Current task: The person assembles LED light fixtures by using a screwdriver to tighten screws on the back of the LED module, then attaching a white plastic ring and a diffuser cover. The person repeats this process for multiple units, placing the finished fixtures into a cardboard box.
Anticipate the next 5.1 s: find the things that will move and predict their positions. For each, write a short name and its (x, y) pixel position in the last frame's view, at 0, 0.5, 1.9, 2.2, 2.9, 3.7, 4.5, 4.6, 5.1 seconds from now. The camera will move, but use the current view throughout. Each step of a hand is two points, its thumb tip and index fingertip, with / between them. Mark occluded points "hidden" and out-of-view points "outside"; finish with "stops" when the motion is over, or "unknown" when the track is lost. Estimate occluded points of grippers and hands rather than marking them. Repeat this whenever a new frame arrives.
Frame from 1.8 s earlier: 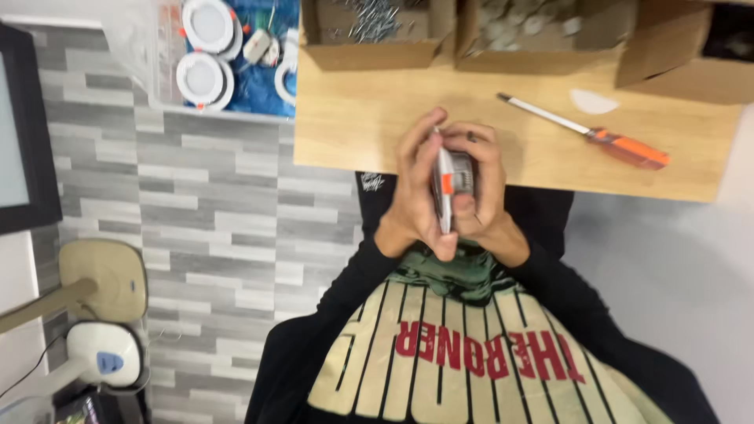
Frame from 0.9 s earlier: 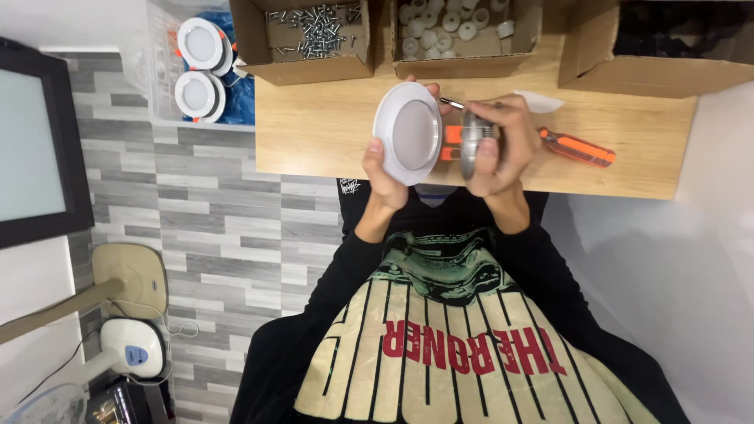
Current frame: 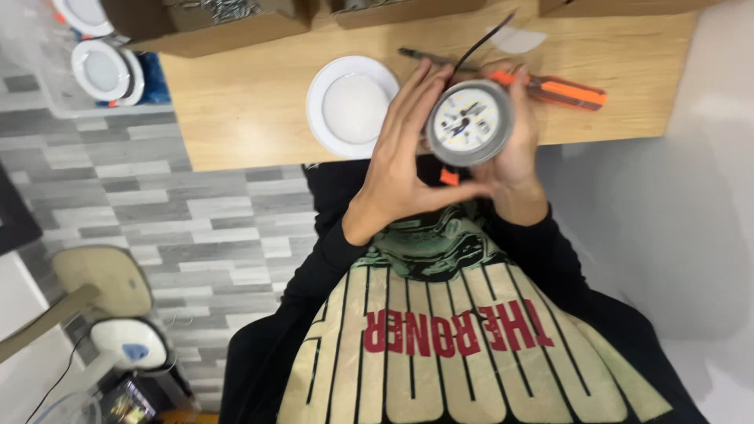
grey LED module with orange clips: (469, 122) (464, 124) (455, 113) (457, 112) stops
orange-handled screwdriver: (524, 84) (524, 84) (598, 124) (573, 113) (588, 100) (557, 122) (574, 124) (559, 118) (535, 111)
left hand: (495, 197)/(439, 81) (487, 155)/(449, 88) (478, 138)/(441, 81) (479, 133)/(441, 79) stops
right hand: (524, 75)/(494, 76) (542, 103)/(562, 84) (709, 167)/(679, 126) (670, 146)/(629, 99) (652, 124)/(607, 106) (587, 151)/(625, 120) (615, 149)/(626, 121) (609, 137)/(658, 108) (581, 138)/(678, 123)

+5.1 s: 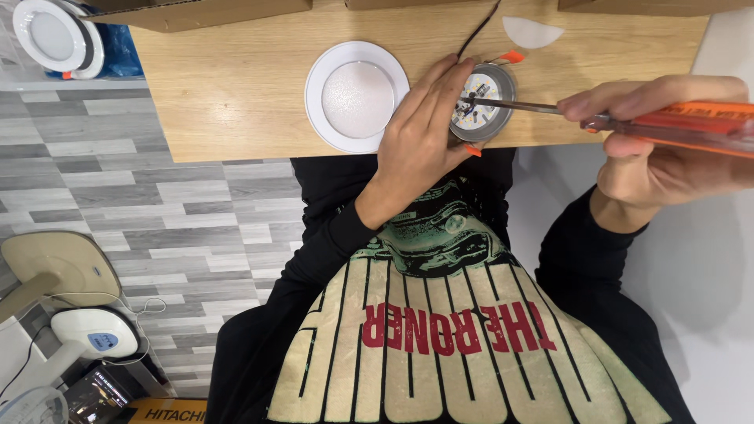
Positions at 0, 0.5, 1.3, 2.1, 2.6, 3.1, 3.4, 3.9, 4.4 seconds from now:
grey LED module with orange clips: (481, 102) (482, 107) (506, 130) (493, 128) (469, 140) (469, 127) (447, 105) (437, 95) (429, 99)
orange-handled screwdriver: (607, 120) (565, 145) (581, 105) (563, 125) (571, 152) (577, 139) (664, 172) (649, 179) (629, 174)
left hand: (496, 126)/(469, 64) (491, 134)/(472, 69) (511, 170)/(501, 88) (443, 165)/(457, 92) (437, 166)/(464, 185) (463, 171)/(447, 140) (455, 139)/(427, 70) (451, 121)/(429, 69) (448, 121)/(421, 79)
right hand: (622, 144)/outside (653, 193)/(533, 136) (561, 82)/(558, 74) (594, 82)/(547, 92) (513, 139)/(531, 112) (539, 116)/(551, 80) (753, 170)/(692, 121) outside/(727, 173) (736, 227)/outside

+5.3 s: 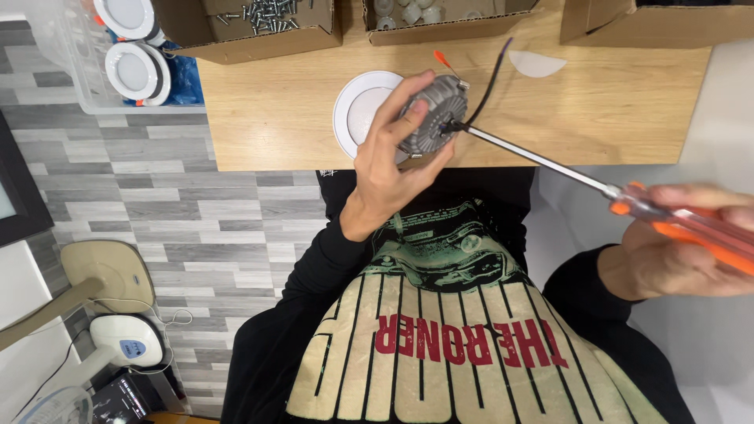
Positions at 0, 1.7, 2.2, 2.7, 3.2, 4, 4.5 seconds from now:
grey LED module with orange clips: (435, 114) (427, 112) (428, 121) (378, 42) hidden hidden hidden
white plastic ring: (372, 114) (372, 114) (372, 114) (372, 114) (372, 114) (443, 136) (487, 149)
round white diffuser disc: (368, 114) (368, 114) (368, 114) (368, 114) (368, 114) (440, 143) (454, 158)
orange-handled screwdriver: (624, 200) (590, 215) (638, 176) (557, 123) (577, 119) (585, 112) (585, 112)
left hand: (457, 134)/(421, 107) (443, 131)/(416, 98) (456, 157)/(408, 99) (419, 104)/outside (384, 14)/outside (464, 184)/(465, 127) (462, 162)/(491, 134)
right hand: (701, 255)/(707, 206) (645, 259)/(616, 216) (655, 160)/(709, 130) (531, 122)/(533, 72) (531, 105)/(527, 76) (482, 164)/(462, 141) (535, 154)/(475, 144)

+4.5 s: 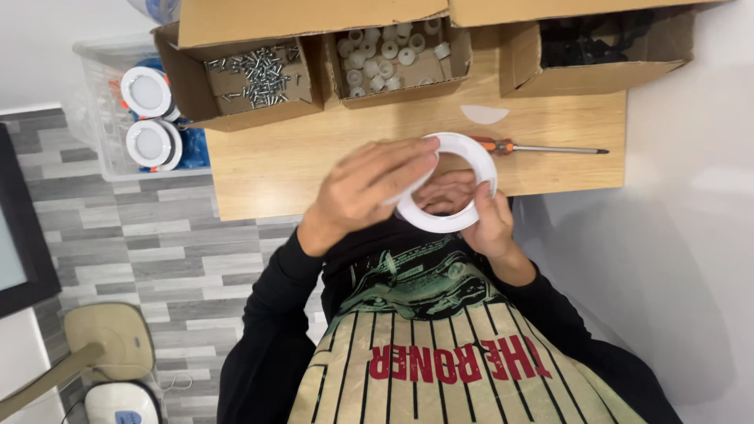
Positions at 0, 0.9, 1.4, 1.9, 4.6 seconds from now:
white plastic ring: (445, 183) (457, 176) (453, 162) (455, 170) hidden
round white diffuser disc: (406, 188) (418, 52) stops
white plastic ring: (148, 144) (148, 144) (148, 144) (148, 144) (164, 128)
round white diffuser disc: (148, 144) (148, 144) (148, 144) (148, 144) (165, 128)
left hand: (414, 191)/(436, 168) (426, 181)/(431, 137) (417, 179)/(435, 194) (427, 181)/(429, 184) (194, 122)/(139, 126)
right hand: (487, 183)/(438, 180) (491, 182)/(463, 164) (481, 156)/(494, 136) (485, 171)/(489, 146) (586, 126)/(582, 127)

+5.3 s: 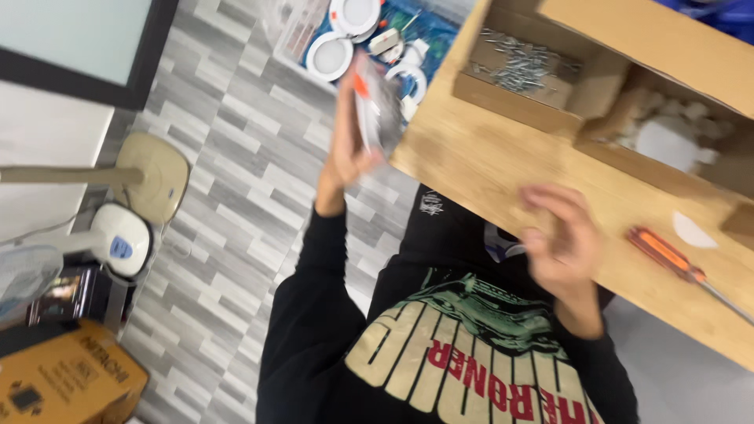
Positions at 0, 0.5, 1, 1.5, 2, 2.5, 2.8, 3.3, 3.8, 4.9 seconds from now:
orange-handled screwdriver: (697, 277) (697, 277) (697, 277) (697, 277) (697, 277) (697, 277) (671, 263) (726, 347) (700, 297) (680, 286)
grey LED module with orange clips: (382, 112) (585, 239) (584, 209) (616, 219) (618, 238) (588, 236) (586, 234) (586, 231) (584, 231) (580, 231)
white plastic ring: (366, 112) (575, 235) (567, 191) (512, 176) (532, 163) (527, 167) stops
round white diffuser disc: (413, 114) (561, 230) (577, 206) (591, 185) stops
left hand: (380, 154)/(358, 67) (564, 288)/(599, 187) (561, 212)/(583, 150) (490, 164)/(522, 136) (531, 211)/(528, 153) (584, 269)/(591, 207) (583, 259)/(588, 207) stops
right hand: (529, 228)/(533, 197) (595, 248)/(589, 199) (596, 223)/(593, 183) (654, 222)/(628, 192) (685, 230)/(626, 199) (636, 246)/(656, 234) (649, 246)/(664, 236) outside outside (713, 294)/(696, 278)

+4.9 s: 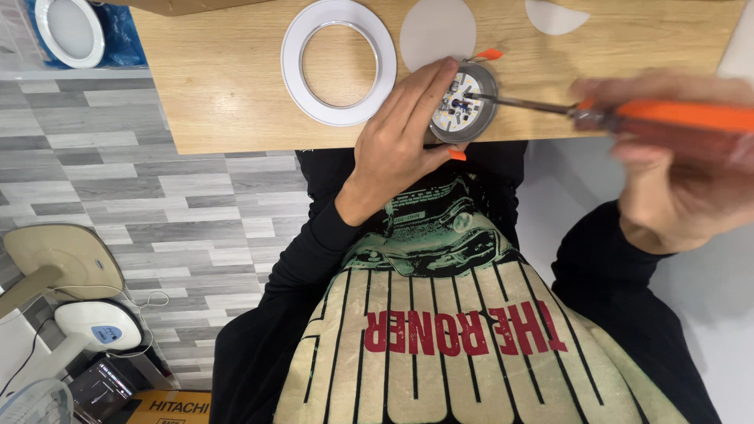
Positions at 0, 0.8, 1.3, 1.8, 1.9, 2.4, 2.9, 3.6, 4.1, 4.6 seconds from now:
orange-handled screwdriver: (601, 115) (633, 118) (606, 121) (606, 128) (604, 130) (604, 140) (599, 180) (608, 136) (597, 137) (554, 149)
right hand: (636, 130)/(612, 109) (727, 142)/(692, 101) (669, 138)/(644, 100) (667, 150)/(643, 113) (673, 157)/(650, 114) (674, 167)/(647, 123) (592, 235)/(575, 167) (643, 165)/(719, 130) (622, 164)/outside (668, 192)/(536, 136)

